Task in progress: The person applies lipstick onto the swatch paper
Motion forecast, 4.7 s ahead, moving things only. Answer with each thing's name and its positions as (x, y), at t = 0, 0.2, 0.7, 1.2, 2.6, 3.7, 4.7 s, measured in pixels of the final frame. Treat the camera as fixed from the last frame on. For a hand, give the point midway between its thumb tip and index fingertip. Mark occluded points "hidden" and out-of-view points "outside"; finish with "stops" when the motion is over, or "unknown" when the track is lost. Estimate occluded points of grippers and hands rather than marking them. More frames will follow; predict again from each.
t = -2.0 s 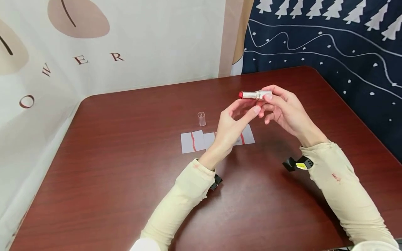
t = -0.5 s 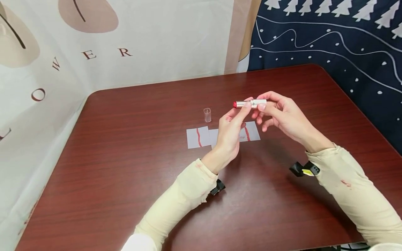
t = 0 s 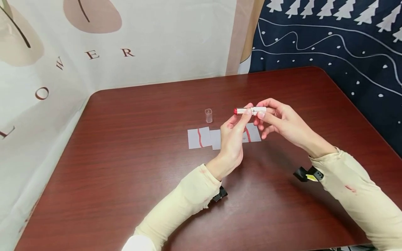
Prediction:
silver lipstick tube: (251, 111) (250, 112) (250, 116) (249, 115) (249, 119) (248, 121) (246, 119)
left hand: (246, 107) (246, 108) (246, 110) (244, 111) (244, 113) stops
right hand: (250, 113) (251, 115) (254, 117) (251, 118) (254, 125) (251, 126) (248, 125)

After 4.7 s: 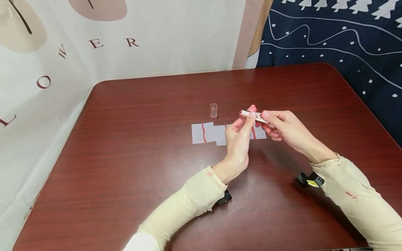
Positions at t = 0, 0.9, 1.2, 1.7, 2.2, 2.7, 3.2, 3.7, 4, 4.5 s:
silver lipstick tube: (254, 116) (252, 114) (254, 106) (269, 102) (267, 111) (272, 115) (270, 116) (268, 117) (268, 117) (261, 123)
clear plastic lipstick cap: (214, 110) (214, 110) (214, 110) (214, 110) (214, 110) (217, 110) (217, 111) (224, 113) (233, 118) (231, 133)
left hand: (250, 110) (248, 107) (253, 102) (210, 104) (206, 109) (209, 111) (210, 113) (218, 116) (225, 121) (224, 134)
right hand: (256, 122) (249, 122) (253, 115) (263, 108) (263, 116) (268, 119) (266, 120) (265, 122) (264, 122) (260, 123)

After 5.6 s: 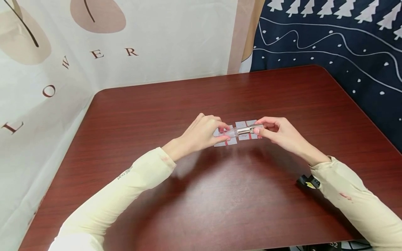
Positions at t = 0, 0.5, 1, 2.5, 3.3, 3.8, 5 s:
silver lipstick tube: (250, 130) (247, 131) (244, 132) stops
right hand: (248, 129) (245, 131) (243, 131) (242, 133) stops

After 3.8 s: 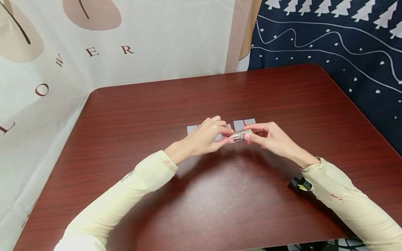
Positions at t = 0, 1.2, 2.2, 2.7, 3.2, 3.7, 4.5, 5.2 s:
silver lipstick tube: (241, 135) (240, 132) (226, 111) (220, 108) (218, 115) stops
clear plastic lipstick cap: (235, 137) (234, 133) (223, 106) (219, 102) (217, 109) stops
left hand: (228, 140) (227, 132) (216, 104) (214, 97) (212, 105) (214, 108) (187, 102) (169, 118)
right hand: (238, 135) (238, 133) (243, 125) (252, 131) (255, 133) (255, 136) (258, 124) (257, 125)

